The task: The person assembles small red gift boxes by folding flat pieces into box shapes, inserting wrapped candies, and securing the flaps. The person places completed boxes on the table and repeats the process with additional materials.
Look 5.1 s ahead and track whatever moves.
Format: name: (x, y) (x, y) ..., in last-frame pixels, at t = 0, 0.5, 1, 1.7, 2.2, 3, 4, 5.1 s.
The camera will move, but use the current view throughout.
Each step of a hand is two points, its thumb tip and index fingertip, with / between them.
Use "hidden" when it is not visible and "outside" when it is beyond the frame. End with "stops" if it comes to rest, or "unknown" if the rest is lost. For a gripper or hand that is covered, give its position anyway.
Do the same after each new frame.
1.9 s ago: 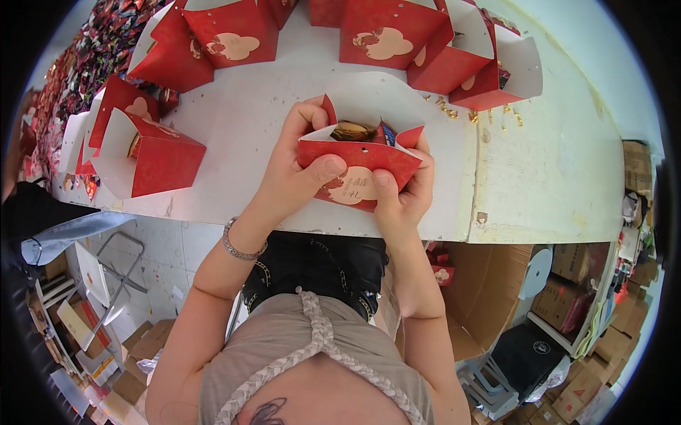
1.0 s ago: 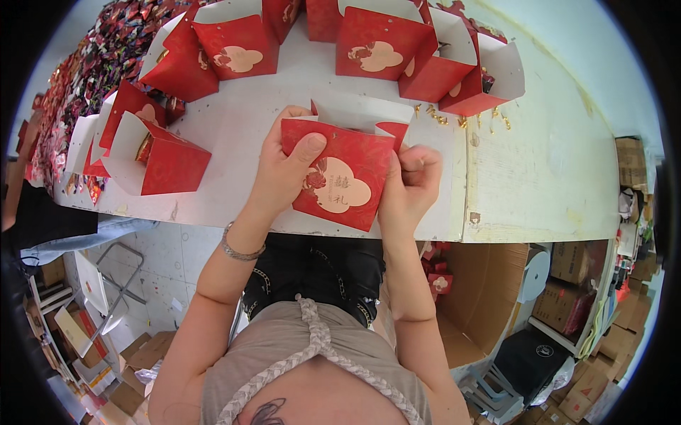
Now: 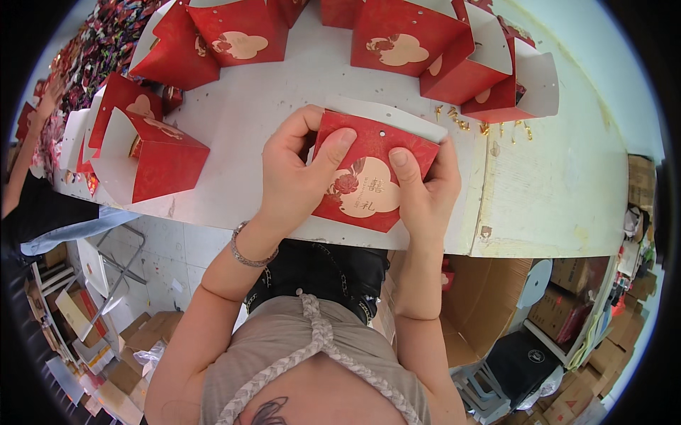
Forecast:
red gift box: (370, 170) (361, 185) (361, 193) (368, 178) (372, 161) (395, 174) (426, 185) (410, 180)
red gift box: (516, 90) (516, 90) (516, 90) (516, 90) (516, 90) (516, 90) (557, 98) (589, 157)
red gift box: (468, 62) (468, 62) (468, 62) (468, 62) (468, 62) (468, 62) (498, 70) (587, 113)
dark red handle strap: hidden hidden hidden hidden hidden (408, 240) (421, 238) (372, 249)
left hand: (348, 131)/(342, 128) (349, 131)/(356, 108) (352, 140)/(364, 137) (352, 139)/(363, 112) (350, 151)/(356, 144) (371, 163)/(384, 162) (408, 198)/(418, 191) (385, 186)/(395, 189)
right hand: (398, 145)/(411, 129) (398, 142)/(397, 126) (401, 162)/(402, 155) (399, 174)/(404, 151) (541, 118)/(539, 108) (481, 236)/(476, 218) (490, 86)/(526, 70) (538, 113)/(588, 104)

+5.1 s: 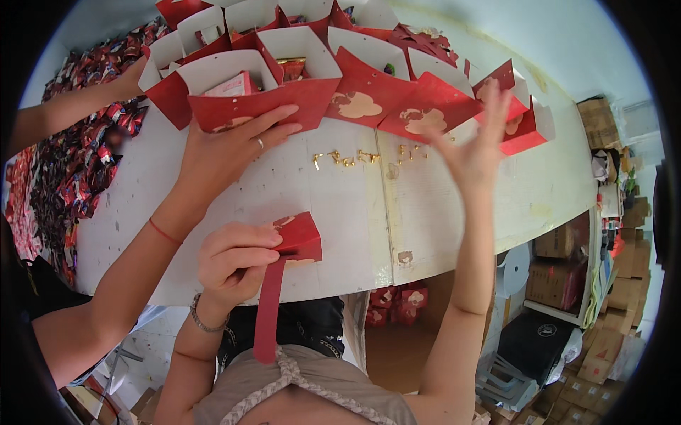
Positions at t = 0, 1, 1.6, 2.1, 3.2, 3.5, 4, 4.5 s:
red gift box: (292, 240) (292, 228) (256, 219) (246, 204) (403, 257) (362, 307) (447, 225) (475, 201)
dark red handle strap: (268, 308) (240, 296) (224, 186) (174, 189) (407, 326) (346, 374) (419, 264) (470, 237)
bunch of small gold pins: (367, 157) (367, 157) (367, 157) (367, 157) (367, 157) (438, 142) (458, 116) (464, 117)
left hand: (272, 250)/(274, 254) (262, 258)/(249, 256) (232, 198)/(219, 180) (217, 164)/(209, 153) (380, 276)/(387, 279) (330, 328)/(330, 333) (425, 217)/(429, 212) (459, 199)/(468, 193)
right hand: (437, 118)/(497, 81) (500, 164)/(515, 152) (438, 284)/(436, 281) (314, 326)/(297, 306) (446, 308)/(436, 307) (325, 168)/(311, 158) (443, 140)/(441, 135) (456, 135)/(456, 130)

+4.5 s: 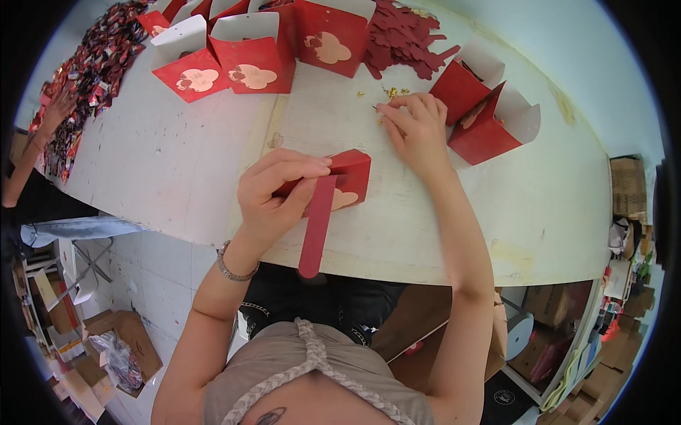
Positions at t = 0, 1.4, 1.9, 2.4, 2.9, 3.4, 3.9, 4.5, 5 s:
red gift box: (338, 183) (340, 174) (347, 173) (348, 176) (347, 178) (339, 180) (323, 195) (313, 186) (325, 184)
dark red handle strap: (317, 225) (302, 241) (301, 236) (293, 240) (304, 246) (304, 248) (335, 137) (262, 188) (295, 181)
bunch of small gold pins: (396, 96) (411, 117) stops
left hand: (315, 174)/(322, 167) (322, 188)/(321, 174) (321, 190)/(322, 183) (315, 197)/(320, 196) (314, 196)/(316, 186) (319, 198)/(318, 187) (305, 164)/(325, 151) (274, 172)/(280, 174) (291, 162)/(296, 157)
right hand: (388, 120)/(386, 112) (331, 216)/(335, 199) (337, 216)/(342, 196) (331, 222)/(335, 205) (332, 220)/(331, 199) (331, 209)/(342, 185) (316, 213)/(341, 200) (306, 206)/(336, 201) (318, 212)/(334, 212)

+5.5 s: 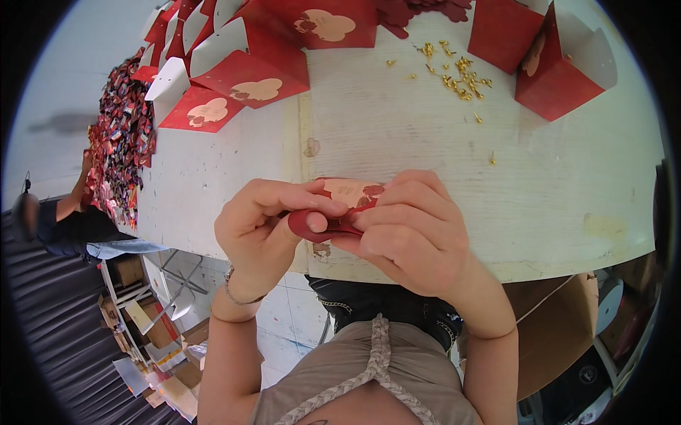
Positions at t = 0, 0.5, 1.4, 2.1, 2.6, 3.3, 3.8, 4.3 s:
red gift box: (351, 200) (350, 201) (349, 212) (359, 233) (379, 257) (470, 328) hidden hidden
red gift box: (562, 69) (562, 69) (562, 69) (562, 69) (562, 69) (562, 69) (611, 89) (377, 217)
dark red handle strap: (306, 225) (304, 220) (313, 252) (333, 243) (350, 245) (513, 349) hidden hidden
left hand: (317, 208)/(307, 197) (301, 204)/(292, 193) (326, 249)/(333, 217) (334, 240)/(332, 234) (346, 248)/(346, 237) (454, 327)/(473, 293) (583, 132)/(581, 120) (340, 276)/(310, 187)
right hand: (355, 240)/(372, 241) (358, 243)/(370, 241) (352, 260)/(358, 242) (357, 259)/(364, 240) (361, 265)/(348, 251) (511, 334)/(511, 329) (560, 210)/(638, 200) (382, 272)/(455, 211)

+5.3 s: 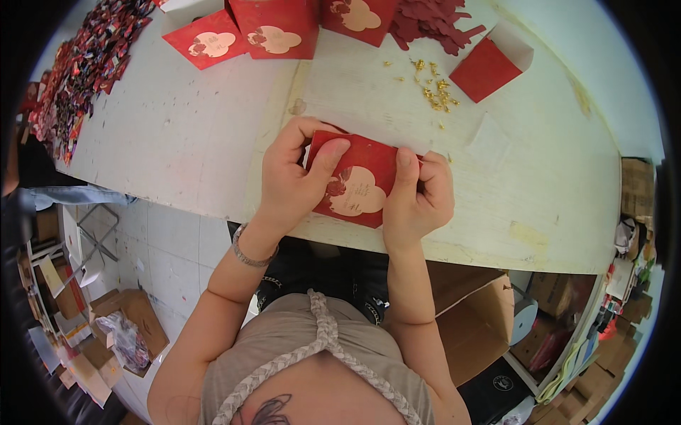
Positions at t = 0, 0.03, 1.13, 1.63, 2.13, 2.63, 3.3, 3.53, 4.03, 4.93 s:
red gift box: (360, 178) (359, 177) (349, 189) (343, 119) (338, 132) (336, 142) (346, 144) (335, 143) (336, 138) (322, 146)
dark red handle strap: hidden hidden hidden hidden hidden (446, 20) (342, 98) (340, 112) (376, 155) (366, 74)
left hand: (341, 146)/(335, 138) (342, 144)/(336, 134) (322, 159)/(339, 164) (364, 174)/(334, 98) (323, 123)/(322, 115) (317, 123)/(324, 116) (325, 131)/(326, 121) (320, 132)/(321, 122) (328, 140)/(328, 130) (324, 140)/(317, 130)
right hand: (391, 150)/(405, 174) (392, 149)/(405, 170) (383, 173)/(378, 153) (343, 174)/(346, 139) (418, 33)/(428, 32) (428, 58)/(429, 52) (388, 58)/(396, 54) (402, 85)/(400, 75) (341, 163)/(347, 144) (343, 145)/(353, 126)

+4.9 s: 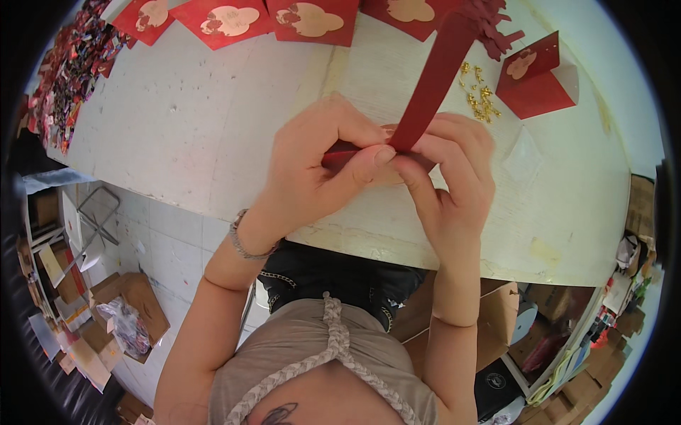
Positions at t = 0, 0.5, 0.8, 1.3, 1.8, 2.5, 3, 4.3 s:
red gift box: (372, 161) (370, 153) (394, 146) (394, 142) (384, 149) (380, 163) (403, 198) hidden
red gift box: (536, 79) (536, 79) (536, 79) (536, 79) (536, 79) (536, 79) (536, 79) (384, 162)
dark red handle strap: (432, 83) (375, 135) (353, 153) (352, 161) (355, 189) (360, 174) (388, 174) hidden
left hand: (376, 154)/(370, 143) (357, 107)/(383, 96) (349, 125)/(350, 127) (351, 126)/(355, 131) (357, 189)/(373, 166) (346, 176)/(359, 157) (374, 204)/(388, 182) (345, 202)/(317, 129)
right hand: (393, 160)/(410, 142) (380, 174)/(402, 163) (381, 182)/(403, 173) (380, 185)/(401, 170) (380, 197)/(398, 174) (375, 195)/(400, 173) (400, 209)/(420, 200) (393, 245)/(465, 171)

